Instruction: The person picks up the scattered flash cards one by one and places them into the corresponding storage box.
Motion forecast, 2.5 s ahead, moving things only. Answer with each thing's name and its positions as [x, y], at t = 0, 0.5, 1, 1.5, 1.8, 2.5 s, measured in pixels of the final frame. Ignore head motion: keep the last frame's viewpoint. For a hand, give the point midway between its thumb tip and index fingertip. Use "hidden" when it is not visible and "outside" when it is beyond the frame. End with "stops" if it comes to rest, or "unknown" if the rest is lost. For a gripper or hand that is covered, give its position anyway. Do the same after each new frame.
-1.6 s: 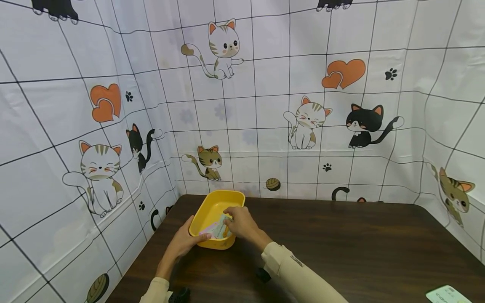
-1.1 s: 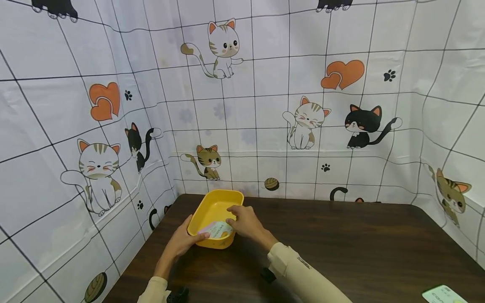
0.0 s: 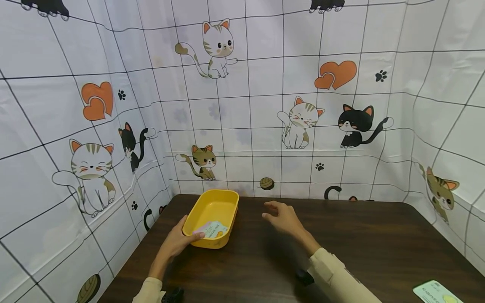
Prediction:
right hand: [266, 208] [289, 210] [304, 213] [321, 214] [332, 215] [367, 229]

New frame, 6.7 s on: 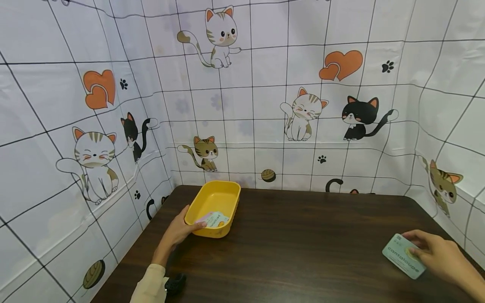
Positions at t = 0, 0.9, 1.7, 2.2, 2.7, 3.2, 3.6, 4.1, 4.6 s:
pale green cantaloupe flash card: [405, 256] [362, 238] [331, 227] [315, 222] [305, 220] [297, 218] [289, 217] [282, 214] [271, 210]
right hand: [407, 244] [367, 225] [338, 217] [321, 213] [312, 210] [303, 209] [295, 208] [289, 205] [278, 200]

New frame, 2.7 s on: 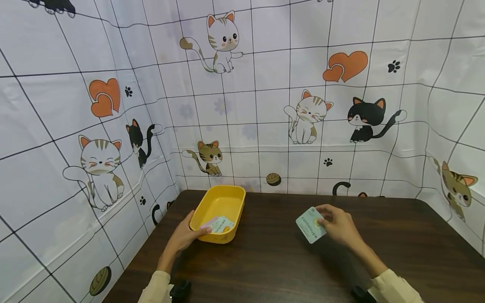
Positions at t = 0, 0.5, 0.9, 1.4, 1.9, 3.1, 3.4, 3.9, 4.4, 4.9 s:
pale green cantaloupe flash card: [311, 225] [302, 223] [295, 221] [287, 219] [276, 214] [265, 211] [260, 210] [247, 208] [233, 210] [227, 213]
right hand: [318, 215] [309, 214] [301, 212] [295, 209] [283, 204] [272, 201] [267, 199] [252, 198] [240, 200] [233, 202]

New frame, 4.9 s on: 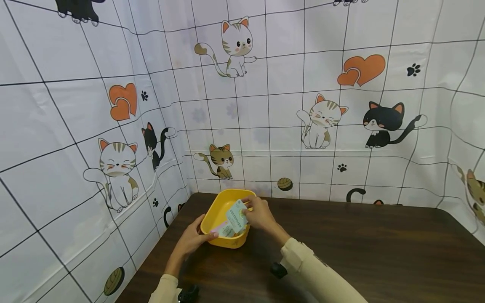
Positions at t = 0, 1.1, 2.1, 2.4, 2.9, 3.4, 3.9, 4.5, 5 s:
pale green cantaloupe flash card: [238, 216] [231, 223] [229, 224] [230, 225] [230, 229] stops
right hand: [244, 206] [236, 215] [233, 218] [232, 219] [235, 217] [251, 212] [265, 208] [283, 209] [303, 211]

